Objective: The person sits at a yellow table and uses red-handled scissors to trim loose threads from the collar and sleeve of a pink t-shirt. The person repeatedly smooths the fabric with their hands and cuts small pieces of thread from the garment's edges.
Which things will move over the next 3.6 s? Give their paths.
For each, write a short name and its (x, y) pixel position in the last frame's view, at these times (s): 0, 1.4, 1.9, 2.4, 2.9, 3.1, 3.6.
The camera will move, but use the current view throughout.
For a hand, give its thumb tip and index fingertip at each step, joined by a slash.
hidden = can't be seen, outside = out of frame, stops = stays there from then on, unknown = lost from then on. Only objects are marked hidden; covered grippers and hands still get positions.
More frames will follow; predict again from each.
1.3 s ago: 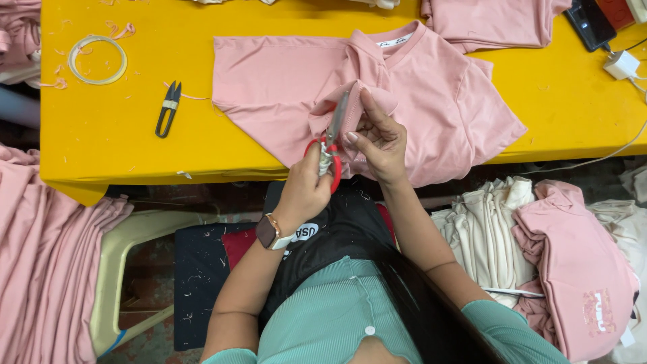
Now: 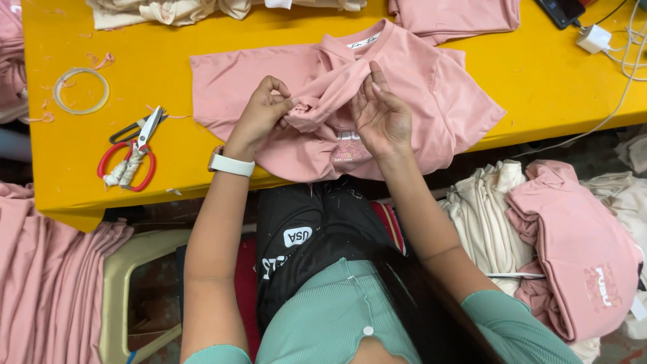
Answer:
pink FUBU t-shirt: (344, 106) (301, 101) (300, 103) (297, 98) (299, 101) (296, 104) (295, 108)
left hand: (294, 103)/(287, 93) (359, 116)/(357, 93) (364, 106)/(368, 90) (293, 121)/(291, 97) (318, 120)/(319, 103) (342, 161)/(343, 151) (287, 141)/(291, 107)
right hand: (373, 90)/(371, 64) (470, 102)/(476, 114) (464, 93)/(470, 65) (390, 117)/(381, 95) (395, 159)/(409, 156) (426, 167)/(422, 165) (444, 136)/(436, 134)

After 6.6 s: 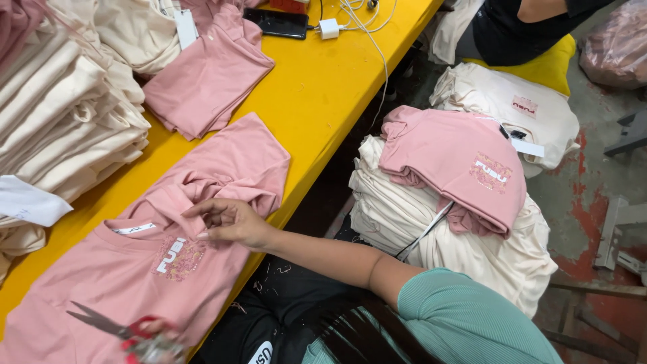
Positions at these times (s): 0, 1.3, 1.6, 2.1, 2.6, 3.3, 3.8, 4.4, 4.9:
red-handled scissors: (136, 336) (199, 261) (195, 275) (203, 271) (202, 266) (201, 265) (205, 273) (197, 274) (192, 278)
pink FUBU t-shirt: (152, 268) (158, 241) (154, 248) (131, 281) (122, 286) (143, 254) (132, 280) (121, 300) (122, 300)
left hand: (192, 335)/(173, 314) (216, 277)/(200, 259) (213, 289)/(207, 275) (220, 285)/(199, 271) (221, 285)/(201, 266) (214, 290)/(198, 260) (221, 287)/(200, 267) (223, 292)/(202, 269) (223, 293)/(200, 268)
right hand: (199, 236)/(187, 209) (197, 229)/(183, 197) (195, 230)/(177, 203) (212, 227)/(197, 183) (202, 233)/(187, 188) (196, 235)/(176, 201) (207, 238)/(194, 205) (201, 239)/(182, 196) (201, 249)/(182, 207)

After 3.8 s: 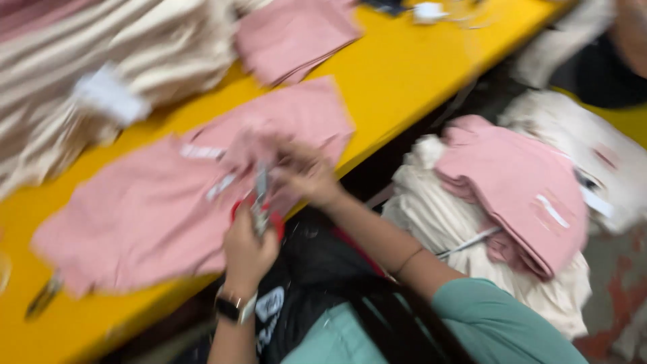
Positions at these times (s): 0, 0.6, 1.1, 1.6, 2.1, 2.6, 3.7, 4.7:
pink FUBU t-shirt: (202, 192) (191, 206) stops
left hand: (270, 225)/(256, 201) (273, 229)/(261, 202) (273, 230)/(259, 201) (275, 238)/(262, 210) (274, 238)/(263, 211) (278, 239)/(260, 211) (274, 240)/(257, 212) (273, 243)/(260, 216)
right hand: (273, 175)/(270, 141) (272, 173)/(267, 127) (268, 182)/(264, 137) (275, 174)/(271, 143) (271, 179)/(266, 145) (272, 180)/(267, 142) (266, 183)/(262, 143) (267, 179)/(264, 148)

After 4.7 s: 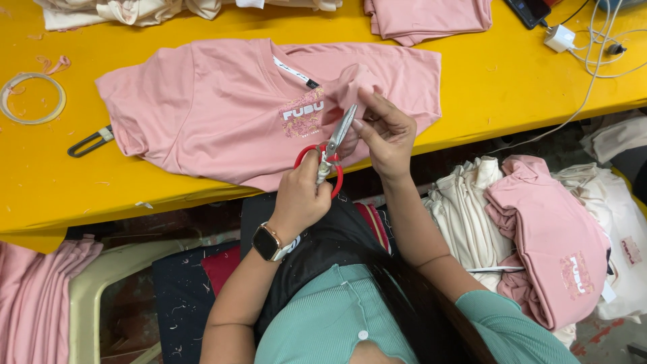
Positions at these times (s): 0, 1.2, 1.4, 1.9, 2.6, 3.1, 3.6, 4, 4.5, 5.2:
red-handled scissors: (328, 155) (331, 150) (330, 152) (330, 145) (314, 119) (326, 153) (322, 147) (310, 126) (301, 105) (321, 123)
left hand: (324, 184)/(325, 153) (327, 183)/(328, 152) (326, 183)/(329, 157) (327, 176)/(331, 149) (332, 139)/(321, 124) (320, 178)/(324, 154) (319, 171)/(322, 151) (328, 143)/(317, 126) (334, 127)/(310, 100) (332, 143)/(326, 127)
right hand: (354, 121)/(370, 90) (351, 126)/(368, 89) (346, 129)/(365, 90) (344, 130)/(363, 88) (362, 110)/(377, 61) (356, 119)/(379, 71) (355, 117)/(380, 68) (374, 92)/(384, 54) (335, 129)/(380, 79) (393, 127)/(411, 60)

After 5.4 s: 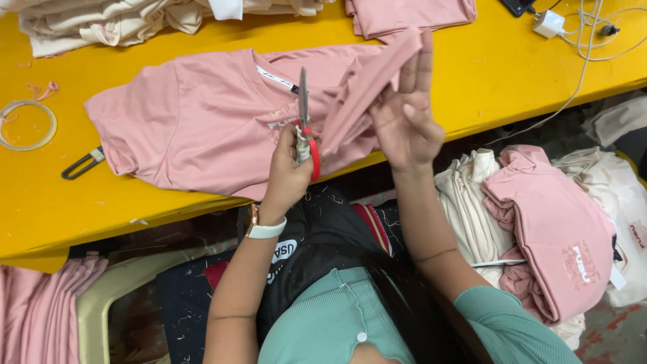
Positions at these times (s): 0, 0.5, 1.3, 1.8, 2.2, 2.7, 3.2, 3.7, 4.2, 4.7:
red-handled scissors: (305, 131) (299, 122) (285, 148) (307, 170) (310, 164) (312, 161) (311, 163) (313, 159) (315, 155) (302, 163)
left hand: (318, 150)/(311, 138) (318, 138)/(304, 125) (306, 162)/(291, 141) (303, 192)/(301, 170) (306, 187)/(303, 161) (306, 186)/(304, 157) (305, 188)/(304, 159) (310, 187)/(309, 158) (313, 184)/(312, 155) (302, 191)/(299, 165)
right hand: (405, 106)/(427, 36) (326, 126)/(330, 103) (317, 135)/(321, 96) (332, 136)/(349, 88) (331, 135)/(350, 89) (331, 133)/(352, 88) (339, 127)/(352, 92) (333, 132)/(350, 86) (329, 134)/(347, 88) (339, 125)/(352, 86)

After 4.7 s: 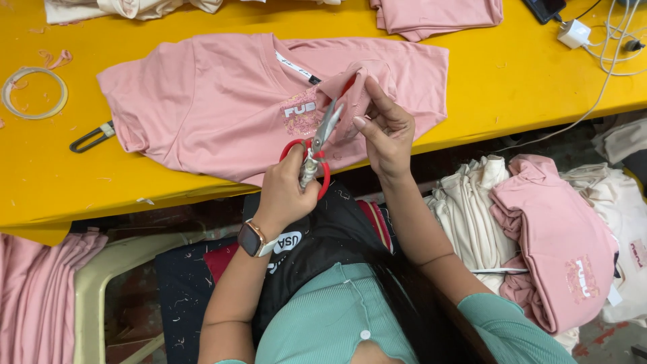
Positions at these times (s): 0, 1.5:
right hand: (356, 119)/(374, 81) (342, 124)/(367, 78)

